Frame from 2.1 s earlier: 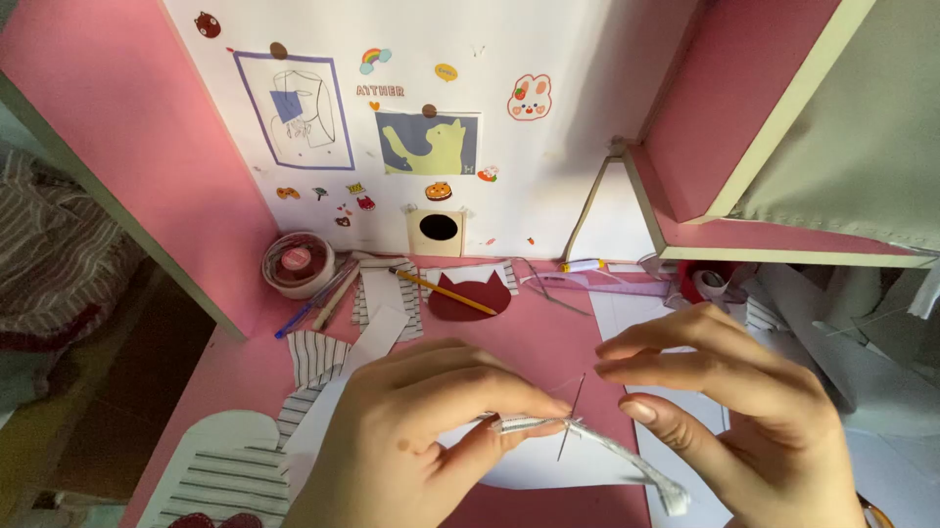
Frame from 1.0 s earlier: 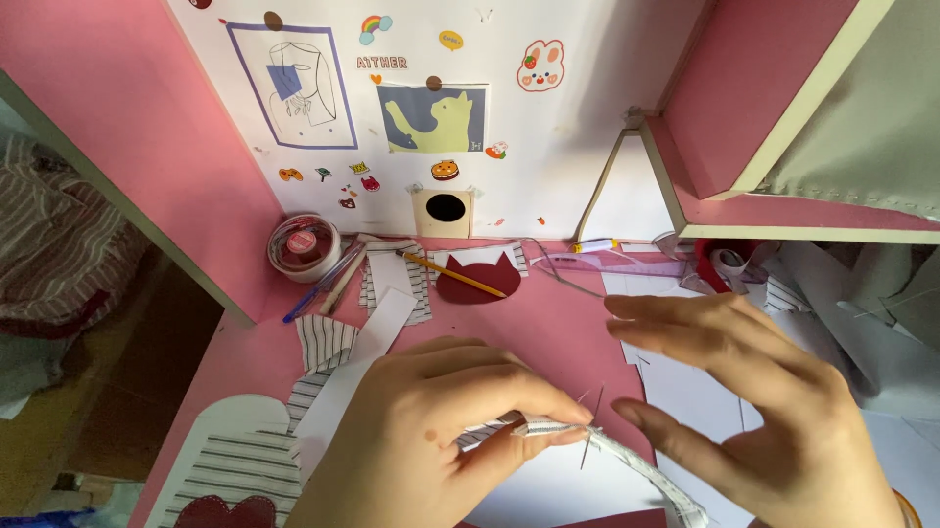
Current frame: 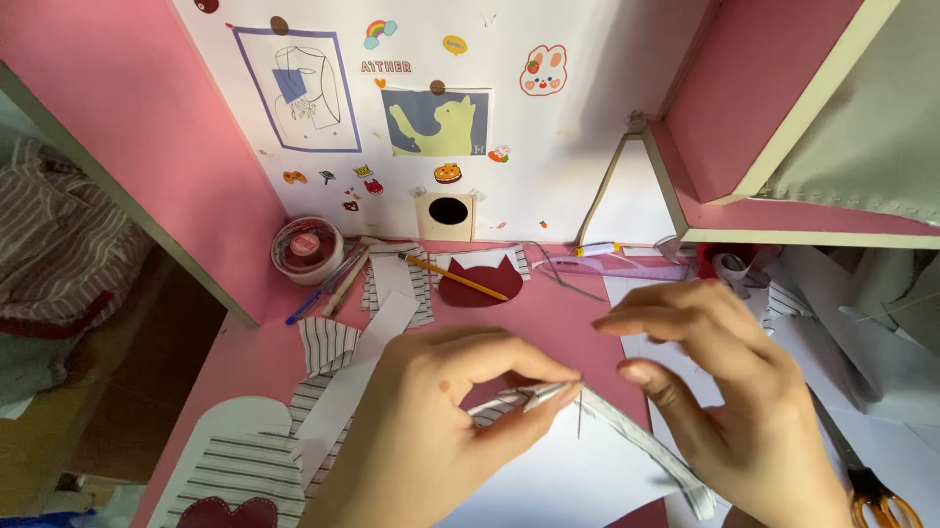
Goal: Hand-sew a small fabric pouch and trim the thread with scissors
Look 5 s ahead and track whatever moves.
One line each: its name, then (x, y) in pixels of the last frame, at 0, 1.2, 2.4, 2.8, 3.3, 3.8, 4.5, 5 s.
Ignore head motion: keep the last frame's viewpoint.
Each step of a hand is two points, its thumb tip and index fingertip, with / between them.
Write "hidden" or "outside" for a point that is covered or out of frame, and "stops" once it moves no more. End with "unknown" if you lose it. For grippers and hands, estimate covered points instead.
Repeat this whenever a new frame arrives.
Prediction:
striped fabric pouch piece with white backing: (566, 458) (454, 334) (578, 411) (619, 376) (600, 343) (603, 341) (596, 347) (614, 355)
sewing needle with white thread: (580, 411) hidden (608, 405) (608, 381) (594, 368) (598, 364) (572, 349) (498, 298)
left hand: (567, 389)/(569, 386) (427, 265)/(428, 255) (582, 385)/(577, 371) (564, 381)/(592, 376) (562, 382)/(575, 372) (542, 364)/(573, 361) (524, 342)/(553, 333) (559, 361)/(584, 354)
right hand: (626, 367)/(610, 345) outside/(903, 452) (613, 423)/(609, 415) (606, 410)/(601, 409) (593, 390)/(590, 395) (610, 404)/(597, 378) (594, 390)/(581, 403) (596, 390)/(576, 383)

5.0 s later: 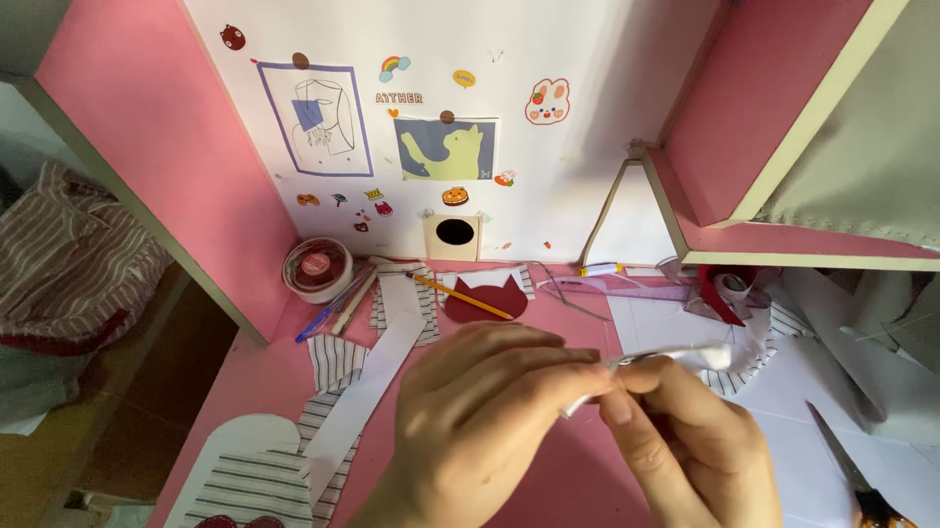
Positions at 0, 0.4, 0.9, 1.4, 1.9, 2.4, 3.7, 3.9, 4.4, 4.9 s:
striped fabric pouch piece with white backing: (632, 367) (482, 299) (590, 448) (623, 464) (591, 497) (593, 491) (638, 476) (638, 482) (636, 490) (631, 493)
sewing needle with white thread: (518, 315) (453, 269) (609, 404) (747, 308) (864, 326) hidden (758, 457) (731, 464) (666, 482) (665, 483)
left hand: (581, 372)/(603, 366) (412, 269)/(437, 274) (572, 365)/(598, 398) (596, 400)/(613, 411) (606, 448)/(596, 429) (599, 430)/(588, 418) (598, 403)/(619, 428) (599, 416)/(625, 440) (597, 425)/(637, 461) (607, 430)/(637, 459)
right hand: (611, 403)/(591, 396) (586, 464)/(571, 392) (622, 404)/(610, 392) (769, 293)/(747, 302) outside (937, 305)/(897, 312) (761, 451)/(705, 353) (745, 440)/(753, 389) (717, 417)/(674, 442) (699, 422)/(671, 456)

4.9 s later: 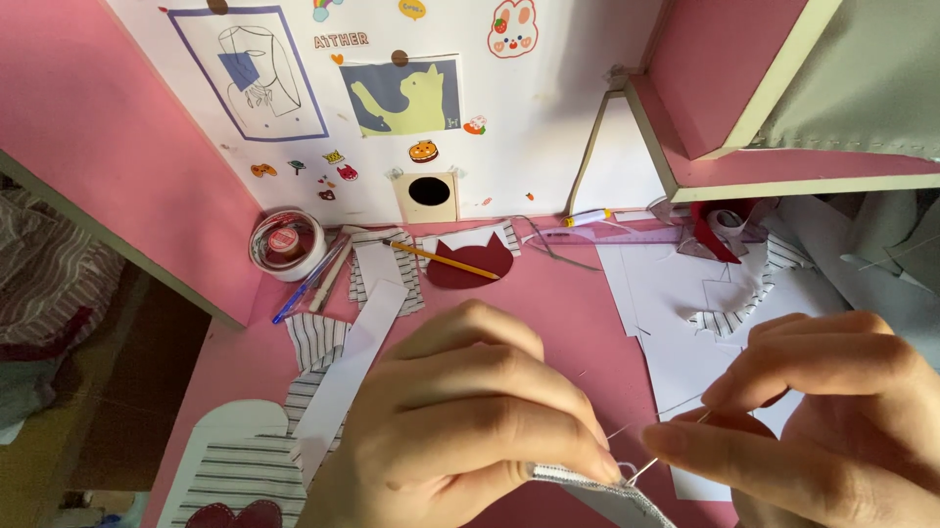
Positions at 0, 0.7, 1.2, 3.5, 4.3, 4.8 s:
striped fabric pouch piece with white backing: (602, 500) (576, 503) (568, 496) (484, 381) (535, 420) (541, 423)
sewing needle with white thread: (651, 463) (617, 441) (612, 420) hidden (587, 378) (592, 375)
left hand: (571, 424)/(611, 454) (601, 454)/(591, 436) (595, 430)/(586, 426) (462, 292)/(466, 285) (552, 366)/(544, 354) (543, 363)/(549, 355)
right hand: (688, 390)/(657, 434) (673, 374)/(622, 415) (638, 400)/(617, 406) (690, 401)/(657, 374) (599, 401)/(593, 395) (602, 400)/(596, 394)

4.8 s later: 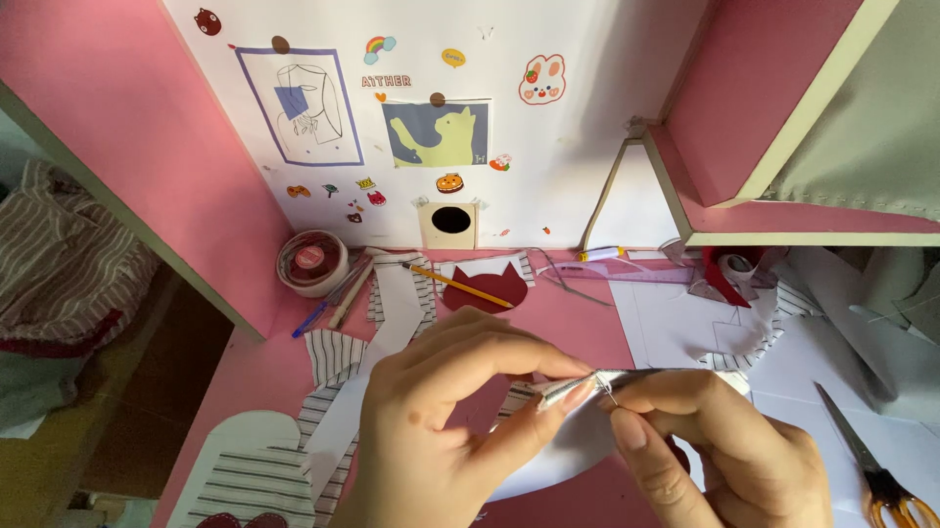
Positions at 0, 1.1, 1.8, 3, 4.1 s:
striped fabric pouch piece with white backing: (573, 433) (636, 374) (613, 422) (590, 493) (583, 399)
left hand: (576, 380)/(582, 373) (557, 387)/(591, 364) (586, 372)/(602, 391) (610, 434)/(608, 432) (620, 364)/(644, 334)
right hand: (622, 421)/(616, 416) (615, 412)/(598, 413) (636, 401)/(624, 388) unknown

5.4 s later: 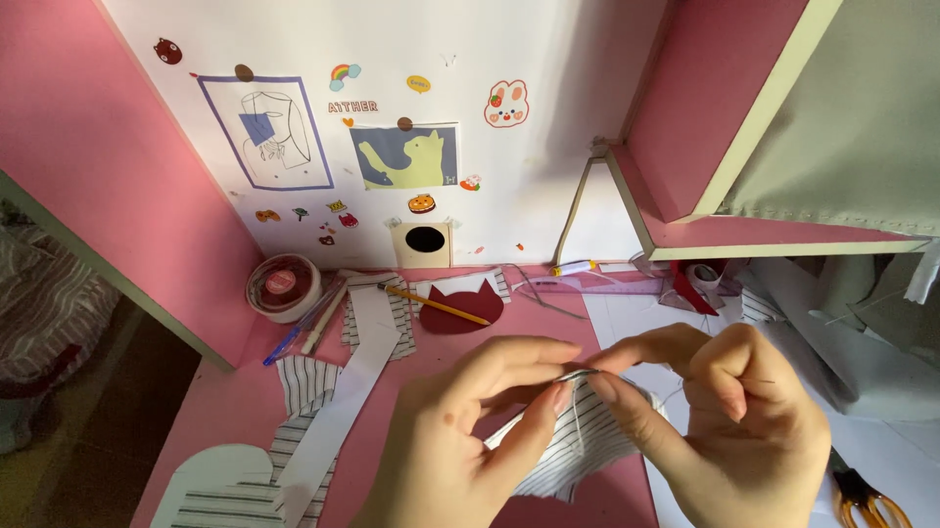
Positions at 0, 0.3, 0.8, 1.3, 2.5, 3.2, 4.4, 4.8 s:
striped fabric pouch piece with white backing: (570, 437) (583, 428) (585, 443) (590, 434) (580, 434) (570, 428) (575, 438) (582, 449)
left hand: (563, 395)/(577, 357) (566, 397)/(576, 378) (561, 398)/(564, 377) (572, 396)/(584, 374) (545, 376)/(562, 359) (555, 386)/(580, 376) (551, 383)/(570, 369) (563, 395)/(574, 383)
right hand: (604, 386)/(726, 420) (609, 379)/(716, 409) (614, 390)/(705, 412) (613, 392)/(727, 438) (632, 416)/(618, 401) (614, 430)/(603, 422) (617, 415)/(615, 405) (606, 420)/(601, 410)

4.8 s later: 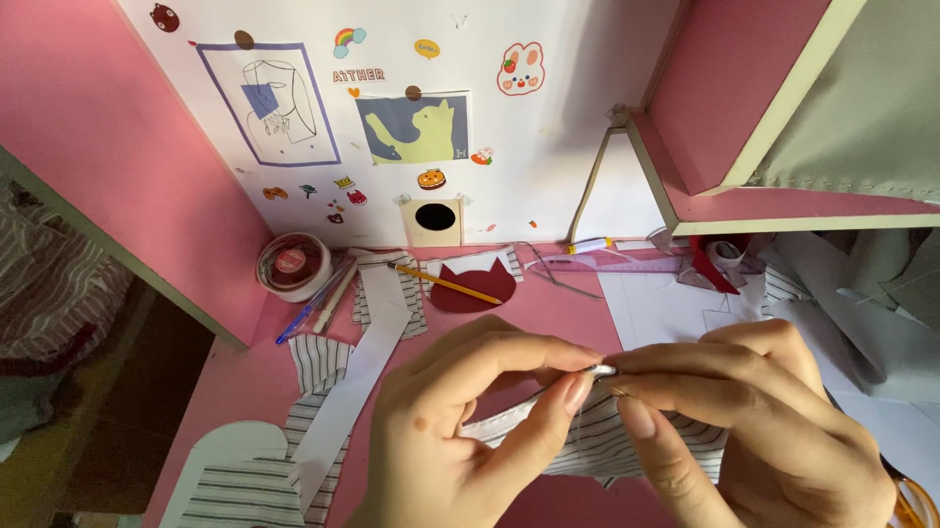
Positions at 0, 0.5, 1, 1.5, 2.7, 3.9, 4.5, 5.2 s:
striped fabric pouch piece with white backing: (599, 430) (599, 427) (599, 425) (589, 421) (533, 401) (536, 406) (534, 405) (541, 396)
sewing needle with white thread: (613, 390) (615, 400) (613, 399) (609, 395) hidden hidden hidden (581, 452)
left hand: (580, 373)/(593, 360) (587, 369)/(594, 366) (578, 370)/(582, 377) (566, 370)/(577, 375) (576, 443)/(585, 448) (570, 460)/(583, 457) (575, 457)/(576, 460) (566, 445)/(568, 442)
right hand: (625, 399)/(620, 390) (625, 419)/(627, 412) (621, 420)/(619, 402) (620, 401)/(613, 403) (597, 448)/(597, 446) (592, 467)/(592, 462) (590, 471)/(591, 462) (591, 477)/(590, 463)

